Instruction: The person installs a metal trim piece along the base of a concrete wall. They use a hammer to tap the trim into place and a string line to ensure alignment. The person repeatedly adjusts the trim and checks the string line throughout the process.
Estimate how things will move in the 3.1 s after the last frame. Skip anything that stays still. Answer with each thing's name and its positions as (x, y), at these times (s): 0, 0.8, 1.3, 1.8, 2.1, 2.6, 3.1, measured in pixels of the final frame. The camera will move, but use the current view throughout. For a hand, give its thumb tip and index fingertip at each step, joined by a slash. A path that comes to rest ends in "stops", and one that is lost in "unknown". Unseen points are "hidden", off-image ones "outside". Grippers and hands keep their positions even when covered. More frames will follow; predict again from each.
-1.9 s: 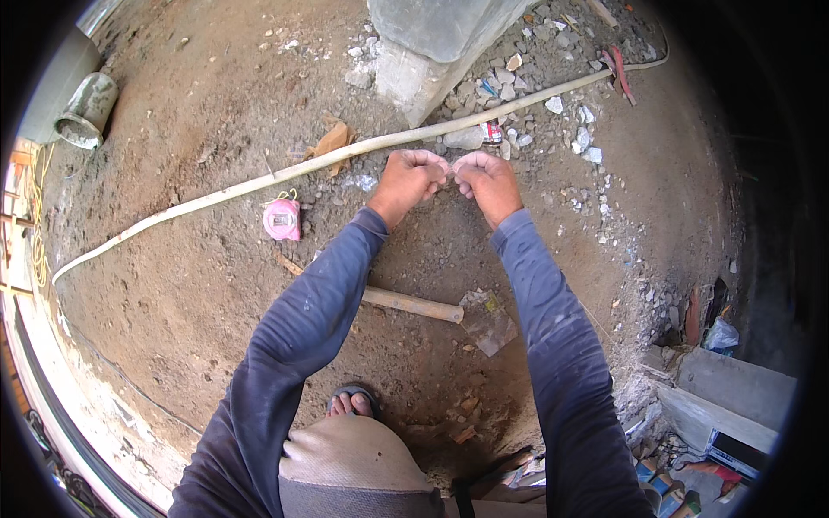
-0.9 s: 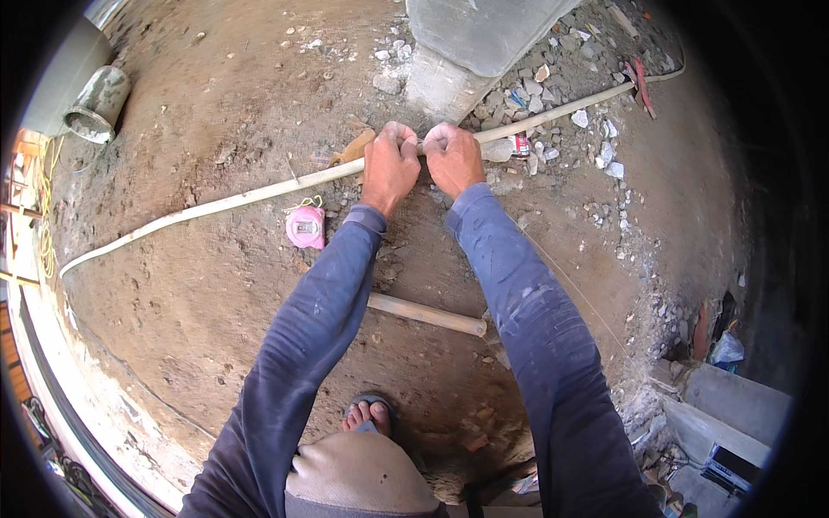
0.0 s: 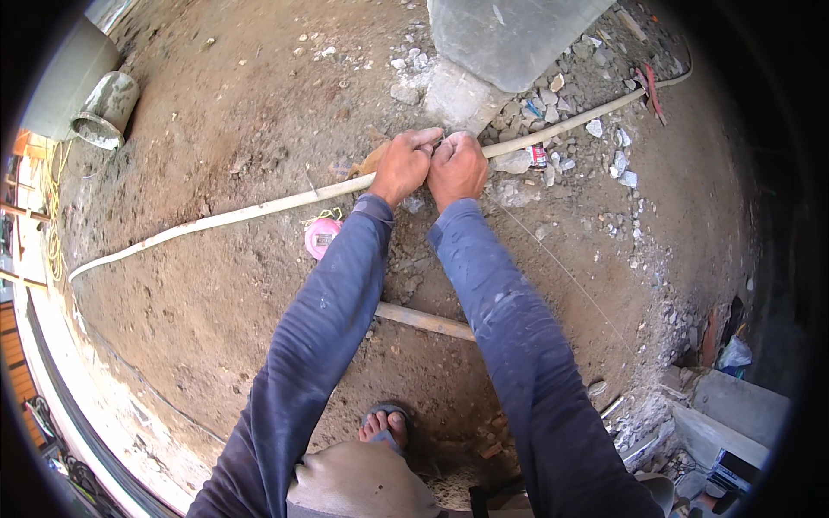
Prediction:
thin string line: (438, 145) (511, 192) (534, 217) (528, 205) (532, 201) (527, 194) (525, 195)
left hand: (429, 145)/(438, 133) (420, 149)/(419, 142) (429, 127)/(428, 133) stops
right hand: (447, 144)/(452, 143) (536, 262)/(536, 245) (574, 280)/(575, 268) (547, 219)/(546, 216) (550, 216)/(549, 211) (547, 210)/(542, 205) (541, 211)/(538, 206)

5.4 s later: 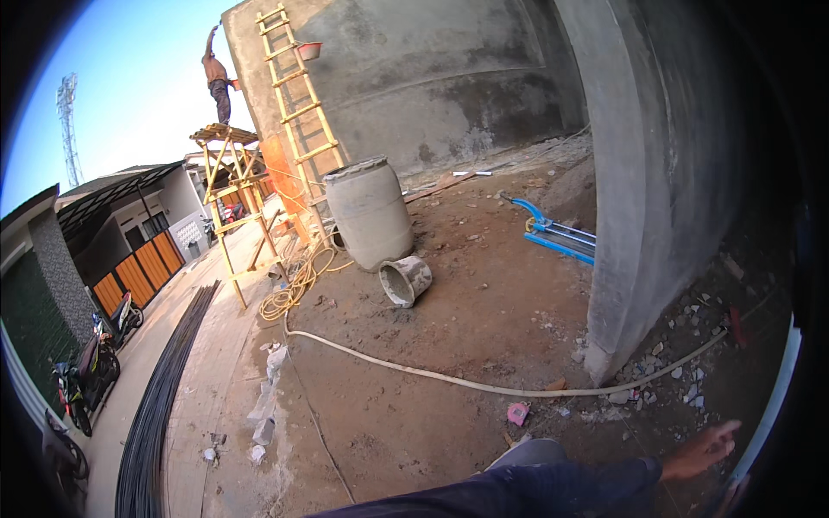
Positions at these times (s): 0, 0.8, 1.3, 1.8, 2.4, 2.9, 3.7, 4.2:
thin string line: hidden (649, 449) (649, 449) (649, 449) (649, 449) (628, 443) (641, 471) (636, 450)
long metal trim piece: hidden (592, 253) (586, 287) (583, 302) (644, 371) outside outside outside
left hand: (726, 448)/(732, 432) (598, 233)/(587, 239) (597, 269)/(582, 274) (593, 291)/(579, 295) (648, 340)/(646, 344) (570, 380)/(566, 381) (548, 369)/(550, 373) (566, 397)/(566, 399)
right hand: (724, 436)/(725, 425) (628, 496)/(633, 488) (634, 493)/(638, 489) (637, 492)/(642, 489) (644, 462)/(665, 439) unknown

